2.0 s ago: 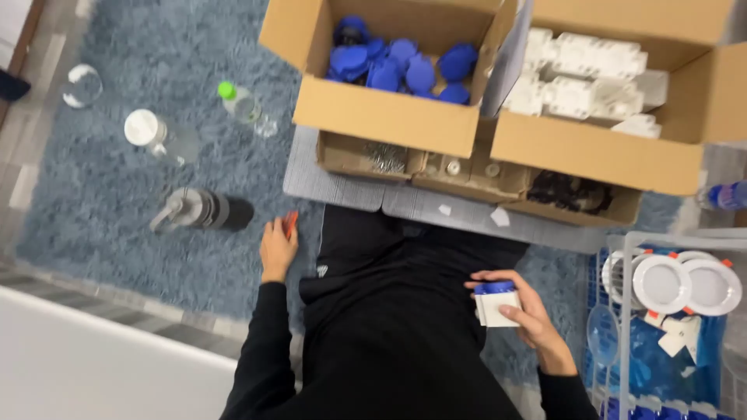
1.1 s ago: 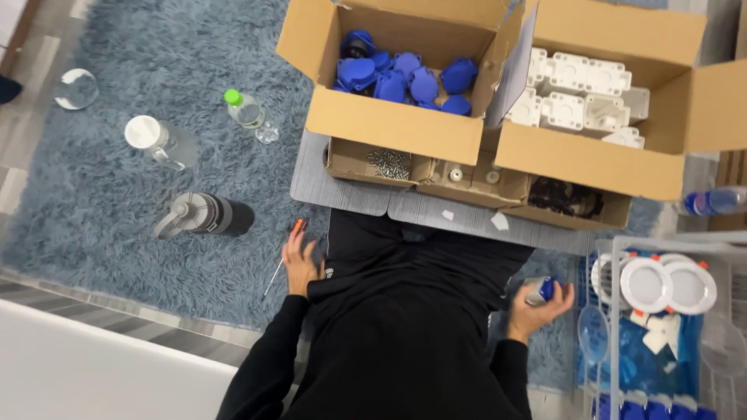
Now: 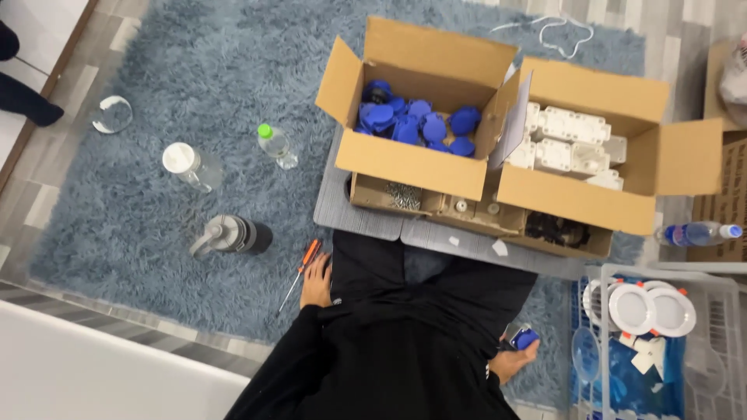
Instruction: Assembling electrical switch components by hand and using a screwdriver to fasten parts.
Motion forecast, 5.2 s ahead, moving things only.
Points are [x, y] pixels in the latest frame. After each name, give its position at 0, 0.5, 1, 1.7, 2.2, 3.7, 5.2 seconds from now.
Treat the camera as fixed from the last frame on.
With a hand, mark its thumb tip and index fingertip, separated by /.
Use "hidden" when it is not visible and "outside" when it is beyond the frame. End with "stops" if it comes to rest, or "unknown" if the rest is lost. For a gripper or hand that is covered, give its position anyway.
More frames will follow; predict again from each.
assembled white socket with blue lid: [522, 338] [523, 339] [526, 340] [601, 327] [477, 292] [461, 284] [460, 277]
left hand: [344, 283]/[336, 259] [344, 278]/[335, 259] [335, 275]/[335, 259] [334, 273]/[336, 252] [440, 278]/[460, 262] [456, 315]/[464, 261] [455, 300]/[461, 251]
right hand: [505, 333]/[542, 341] [506, 331]/[545, 340] [512, 331]/[547, 340] [594, 321]/[640, 340] [451, 310]/[494, 277] [463, 296]/[477, 262] [460, 297]/[469, 259]

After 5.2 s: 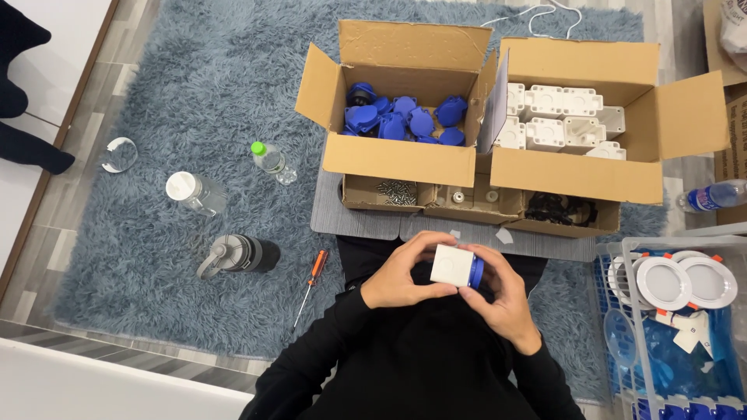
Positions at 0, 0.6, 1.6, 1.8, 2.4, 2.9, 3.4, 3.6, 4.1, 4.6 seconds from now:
assembled white socket with blue lid: [458, 267] [462, 266] [462, 265] [463, 266] [465, 270] [459, 273] [671, 285] outside [652, 368] hidden
left hand: [454, 290]/[455, 241] [456, 298]/[454, 234] [457, 285]/[461, 247] [459, 287]/[464, 248] [460, 298]/[463, 242] [454, 286]/[461, 248] [468, 297]/[474, 271] [475, 310]/[481, 285] [474, 315]/[478, 293] [434, 205]/[441, 182]
right hand: [460, 287]/[466, 249] [468, 280]/[477, 241] [457, 296]/[476, 243] [479, 276]/[474, 242] [466, 283]/[477, 244] [461, 290]/[465, 271] [662, 297]/[701, 282] [743, 314]/outside [642, 369]/[642, 351] [655, 324]/[671, 324]

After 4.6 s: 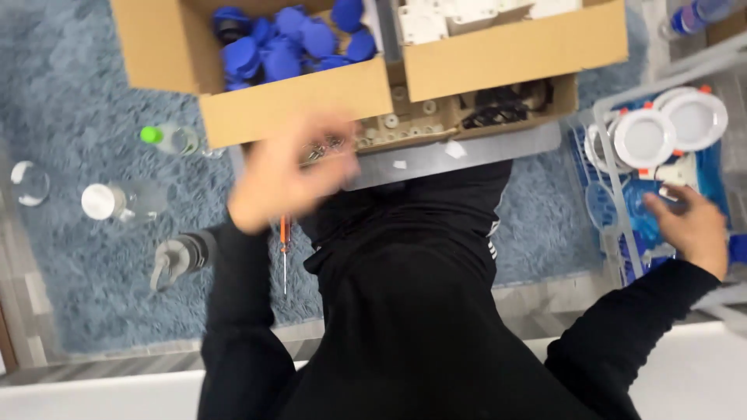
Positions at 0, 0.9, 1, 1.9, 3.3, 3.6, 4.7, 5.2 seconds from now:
blue flip-lid socket cover: hidden hidden [311, 22] [371, 203] [368, 176] [371, 177] [377, 174] [377, 175]
left hand: [352, 165]/[352, 132] [315, 32]/[316, 8] [309, 31]/[310, 4] [390, 216]/[378, 198] [365, 179]/[373, 179] [364, 179]/[374, 177] [370, 187]/[374, 186] [393, 191]/[364, 156]
right hand: [645, 197]/[663, 190] [477, 92]/[501, 98] [474, 82]/[482, 57] [527, 90]/[516, 79] [390, 178]/[389, 174] [392, 174]/[389, 172] [398, 179]/[396, 177] [400, 180]/[392, 181]

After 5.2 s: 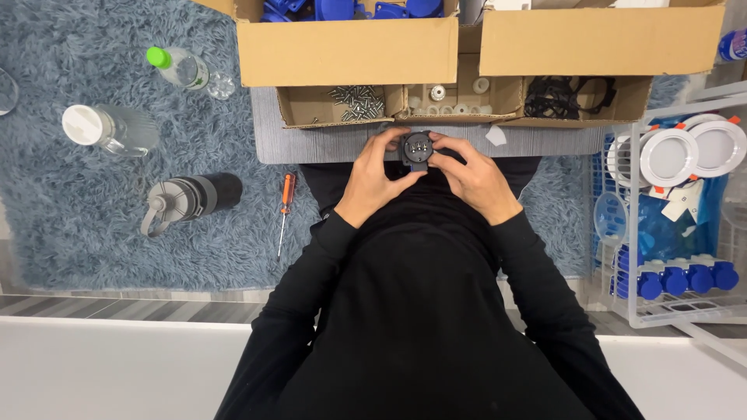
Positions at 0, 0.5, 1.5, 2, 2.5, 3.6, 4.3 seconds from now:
blue flip-lid socket cover: [417, 150] [416, 151] [401, 168] [419, 196] [425, 197] [395, 178] [390, 172]
white socket housing: outside outside [585, 118] [447, 188] [450, 195] [413, 167] [410, 165]
black rubber gasket: [417, 147] [417, 149] [404, 168] hidden hidden hidden hidden
left hand: [423, 170]/[402, 127] [424, 173]/[400, 128] [392, 176]/[394, 141] [429, 229]/[423, 178] [432, 227]/[431, 176] [418, 185]/[409, 150] [412, 175]/[404, 144]
right hand: [435, 160]/[426, 159] [536, 100]/[534, 96] [601, 141]/[640, 117] [433, 219]/[460, 161] [431, 221]/[458, 169] [433, 110]/[439, 102] [433, 100]/[436, 91]

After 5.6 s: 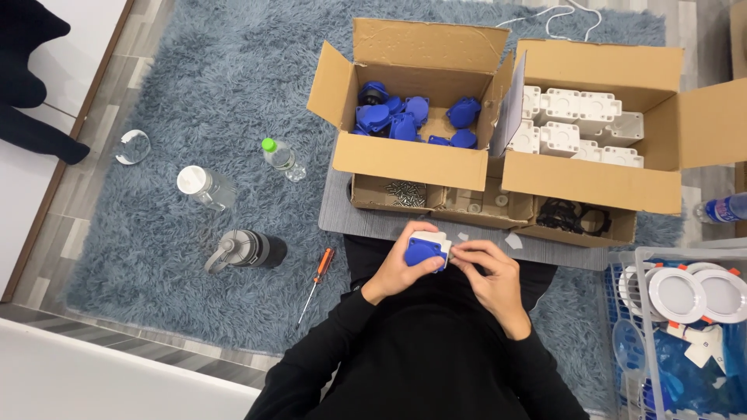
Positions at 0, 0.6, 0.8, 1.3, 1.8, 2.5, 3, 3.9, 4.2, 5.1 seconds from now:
orange-handled screwdriver: [315, 283] [315, 283] [315, 283] [315, 283] [315, 283] [315, 283] [315, 283] [309, 273] [326, 270] [466, 214]
blue flip-lid socket cover: [424, 253] [436, 267] [434, 263] [431, 256] [428, 253] [447, 240] stops
white socket housing: [434, 240] [438, 249] [437, 247] [436, 243] [436, 240] [462, 244] [446, 248] stops
left hand: [444, 263]/[437, 231] [453, 277]/[437, 238] [452, 275]/[439, 237] [450, 269]/[440, 234] [447, 264]/[438, 233] [455, 262]/[452, 224] [448, 262]/[429, 221] [323, 245]/[321, 243] [352, 273]/[349, 260] [423, 247]/[415, 232]
right hand: [452, 257]/[452, 252] [458, 246]/[451, 254] [461, 243]/[457, 263] [460, 253]/[455, 249] [457, 243]/[457, 266] [481, 245]/[470, 274] [457, 262]/[450, 285] [429, 286]/[435, 295] [419, 290]/[413, 276] [481, 240]/[501, 232]

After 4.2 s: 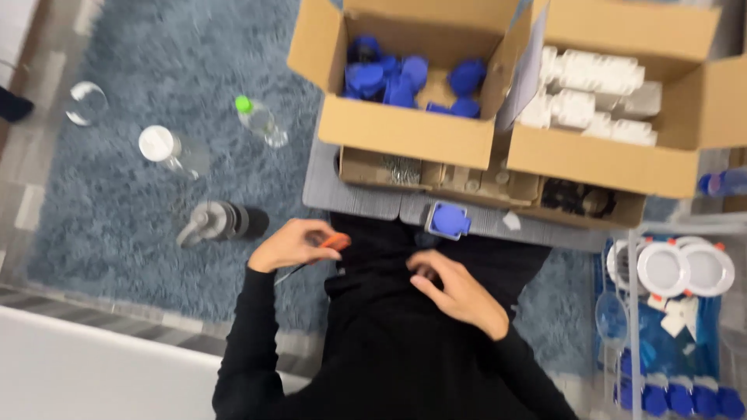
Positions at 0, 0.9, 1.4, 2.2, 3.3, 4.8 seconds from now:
orange-handled screwdriver: [313, 253] [475, 205] [446, 180] [523, 211] [552, 223] [522, 184]
left hand: [341, 255]/[337, 241] [420, 233]/[412, 216] [449, 234]/[453, 216] [417, 188]/[409, 159] [433, 211]/[441, 199] [465, 232]/[456, 210]
right hand: [413, 276]/[407, 261] [488, 230]/[511, 223] [442, 190]/[449, 171] [590, 221]/[612, 212] [585, 237]/[648, 204] [541, 195]/[553, 141]

